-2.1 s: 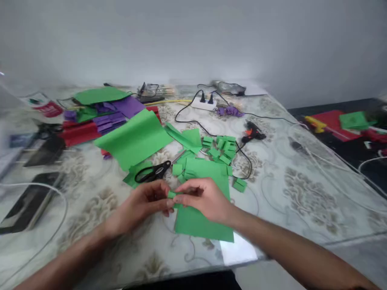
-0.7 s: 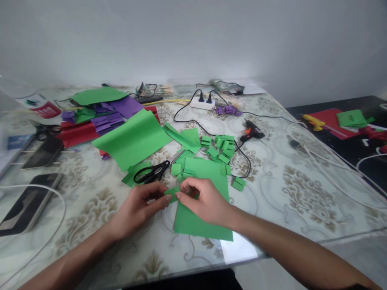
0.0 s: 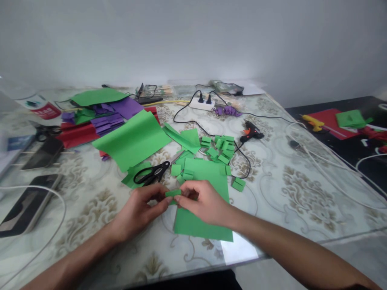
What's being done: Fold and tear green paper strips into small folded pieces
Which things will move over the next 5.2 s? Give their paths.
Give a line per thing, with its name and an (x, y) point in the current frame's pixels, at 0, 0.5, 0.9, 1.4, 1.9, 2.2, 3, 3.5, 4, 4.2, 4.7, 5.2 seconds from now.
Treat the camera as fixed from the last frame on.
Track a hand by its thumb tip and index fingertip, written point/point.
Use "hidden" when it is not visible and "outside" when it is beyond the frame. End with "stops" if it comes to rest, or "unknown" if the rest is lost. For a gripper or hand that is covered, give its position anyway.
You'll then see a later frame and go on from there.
small folded green paper piece: (174, 197) (173, 198) (171, 199) (172, 197) (173, 198) (175, 198) (172, 197) (172, 192) (200, 152) (210, 148) stops
right hand: (174, 200)/(182, 206) (178, 201)/(182, 205) (178, 203)/(181, 206) (179, 201)/(182, 204) (177, 202)/(181, 205) (177, 202)/(180, 205) (177, 199)/(182, 203) (177, 194)/(180, 197) (205, 155)/(204, 148) (217, 150)/(211, 144) (208, 153)/(202, 150) (197, 168)/(193, 166)

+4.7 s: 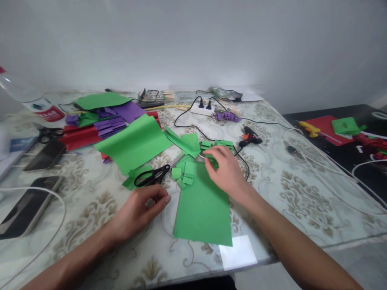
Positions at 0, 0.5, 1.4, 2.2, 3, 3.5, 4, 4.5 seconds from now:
green rectangular paper sheet: (203, 202) (203, 202) (201, 203) (191, 214) (184, 209) (173, 181) (173, 206) (159, 226)
left hand: (169, 197)/(165, 205) (169, 198)/(166, 206) (169, 199)/(167, 206) (172, 213)/(184, 208) (169, 198)/(160, 207) (155, 183)/(149, 192) (149, 188)/(163, 188) (165, 203)/(168, 177)
right hand: (208, 157)/(202, 154) (197, 171)/(193, 170) (200, 166)/(194, 165) (193, 172)/(188, 170) (195, 167)/(192, 166) (197, 161)/(202, 158) (185, 174)/(198, 176) (174, 200)/(180, 191)

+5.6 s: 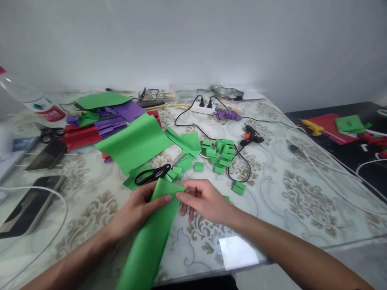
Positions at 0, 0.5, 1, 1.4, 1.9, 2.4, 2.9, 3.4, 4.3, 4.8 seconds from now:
green rectangular paper sheet: (151, 236) (150, 236) (146, 238) (144, 240) (144, 240) (143, 240) (144, 240) (147, 239) (149, 239) (153, 239)
left hand: (176, 196)/(175, 194) (175, 197)/(173, 195) (173, 195)/(170, 199) (173, 196)/(168, 200) (172, 197)/(168, 202) (172, 199)/(168, 205) (172, 198)/(168, 203) (174, 195)/(170, 203) (171, 191)/(165, 199) (160, 181)/(155, 199)
right hand: (171, 196)/(177, 201) (172, 196)/(179, 203) (168, 201)/(178, 207) (170, 205)/(175, 195) (172, 205)/(175, 197) (173, 209)/(176, 199) (173, 209)/(176, 195) (168, 200)/(176, 203) (172, 195)/(177, 201) (175, 191)/(179, 199)

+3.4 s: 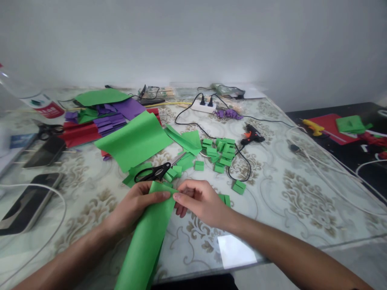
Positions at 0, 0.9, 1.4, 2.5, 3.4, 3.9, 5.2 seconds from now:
green rectangular paper sheet: (147, 238) (149, 238) (153, 237) (153, 236) (167, 184) (193, 217) (200, 235)
left hand: (174, 194)/(170, 201) (171, 190)/(165, 198) (160, 179)/(154, 198) (169, 187)/(159, 203) (141, 164)/(137, 170) (171, 190)/(162, 202) (176, 201)/(169, 213)
right hand: (168, 199)/(176, 202) (172, 194)/(177, 200) (175, 189)/(178, 198) (175, 190)/(182, 195) (191, 183)/(195, 186) (174, 194)/(183, 196) (173, 196)/(176, 187)

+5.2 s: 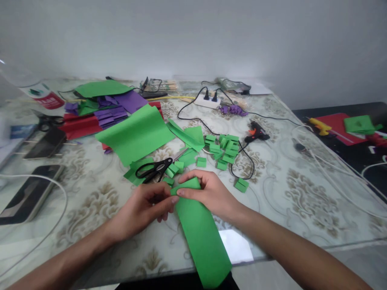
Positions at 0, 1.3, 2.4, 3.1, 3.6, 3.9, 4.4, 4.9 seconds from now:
green rectangular paper sheet: (201, 232) (202, 231) (203, 231) (202, 231) (193, 226) (193, 225) (193, 224) (190, 226)
left hand: (177, 197)/(170, 208) (174, 201)/(180, 188) (171, 202)/(178, 189) (175, 196)/(168, 206) (166, 188)/(158, 202) (166, 187)/(157, 200) (164, 187)/(156, 199) (166, 189)/(165, 193)
right hand: (175, 191)/(178, 183) (176, 195)/(179, 182) (175, 196)/(179, 183) (176, 195)/(178, 184) (183, 179)/(186, 172) (184, 176)/(185, 171) (184, 174)/(184, 180) (173, 198)/(184, 203)

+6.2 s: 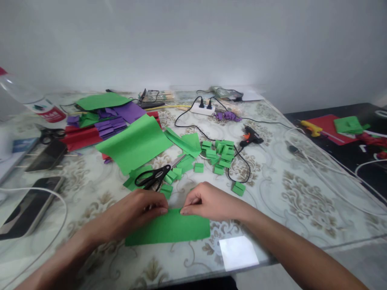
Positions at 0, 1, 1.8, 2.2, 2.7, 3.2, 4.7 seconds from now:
green rectangular paper sheet: (169, 226) (158, 231) (159, 231) (155, 232) (159, 231) (160, 231) (180, 176)
left hand: (168, 207)/(164, 217) (173, 208)/(170, 217) (174, 205)/(173, 212) (172, 205)/(169, 213) (172, 203)/(171, 211) (172, 204)/(170, 212) (162, 186)/(159, 202)
right hand: (181, 214)/(183, 217) (186, 204)/(186, 205) (177, 204)/(177, 205) (186, 199)/(186, 199) (175, 205)/(179, 205) (176, 203)/(180, 204) (193, 171)/(195, 164)

